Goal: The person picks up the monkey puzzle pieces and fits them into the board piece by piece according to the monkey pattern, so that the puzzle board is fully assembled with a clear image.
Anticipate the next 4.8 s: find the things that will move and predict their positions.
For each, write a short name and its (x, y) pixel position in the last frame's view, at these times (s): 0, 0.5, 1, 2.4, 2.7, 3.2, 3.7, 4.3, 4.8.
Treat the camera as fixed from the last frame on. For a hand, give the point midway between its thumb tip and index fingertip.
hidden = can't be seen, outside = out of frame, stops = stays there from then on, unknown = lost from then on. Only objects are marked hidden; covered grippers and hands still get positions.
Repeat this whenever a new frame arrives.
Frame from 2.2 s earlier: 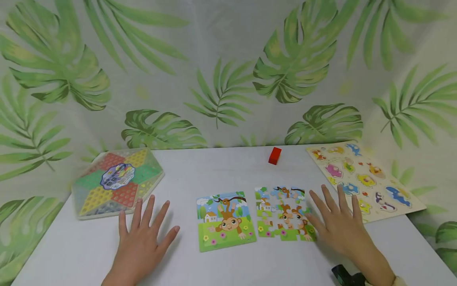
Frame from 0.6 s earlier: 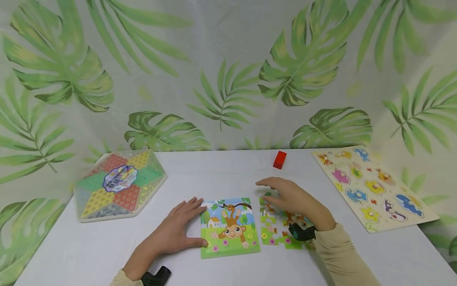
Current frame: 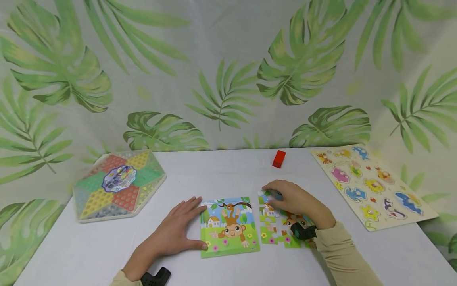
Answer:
monkey puzzle board: (230, 226) (230, 226) (232, 228) (238, 232) stops
jigsaw corner piece with sky and leaves: (265, 197) (265, 198) (265, 197) (267, 197) (267, 197) (267, 195) (261, 194) (249, 198) (237, 200)
left hand: (211, 224) (211, 223) (213, 223) (220, 227) stops
right hand: (268, 196) (268, 198) (267, 197) (270, 197) (270, 197) (270, 194) (265, 194) (253, 199) (242, 201)

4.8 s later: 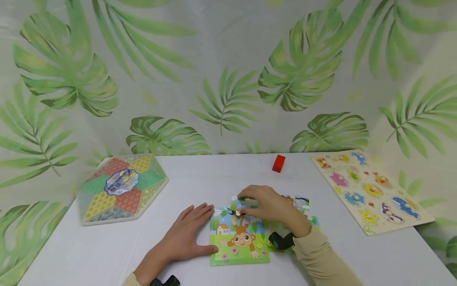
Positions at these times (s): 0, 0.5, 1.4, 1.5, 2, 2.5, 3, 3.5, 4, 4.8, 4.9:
jigsaw corner piece with sky and leaves: (238, 203) (227, 205) (223, 216) stops
right hand: (243, 204) (232, 206) (229, 216) (229, 217) (228, 218) (225, 220) (226, 220) (227, 218) (227, 218) (229, 216) (231, 214)

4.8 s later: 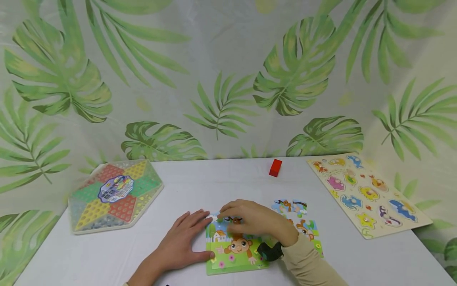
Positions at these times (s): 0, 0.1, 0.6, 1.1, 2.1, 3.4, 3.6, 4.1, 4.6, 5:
right hand: (226, 222) (228, 219) (239, 209) (257, 216) (275, 204) (282, 204) stops

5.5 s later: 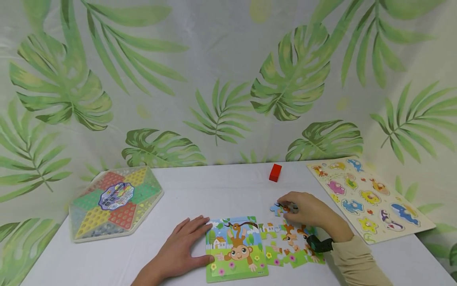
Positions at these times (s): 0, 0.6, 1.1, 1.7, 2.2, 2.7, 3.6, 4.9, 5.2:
jigsaw piece with branch and monkey tail: (281, 209) (280, 208) (277, 207) (274, 204) (269, 198) (261, 197) (248, 213) (237, 226) (235, 226)
right hand: (284, 208) (282, 208) (279, 206) (276, 204) (272, 198) (264, 197) (252, 213) (240, 228) (237, 229)

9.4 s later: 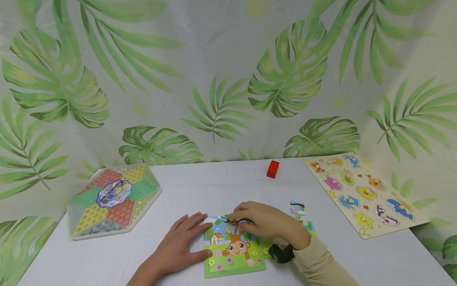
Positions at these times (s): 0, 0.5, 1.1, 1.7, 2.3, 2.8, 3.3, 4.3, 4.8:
right hand: (237, 220) (241, 218) (253, 210) (265, 203) (275, 199) (283, 199) (288, 202) (298, 209) (298, 209)

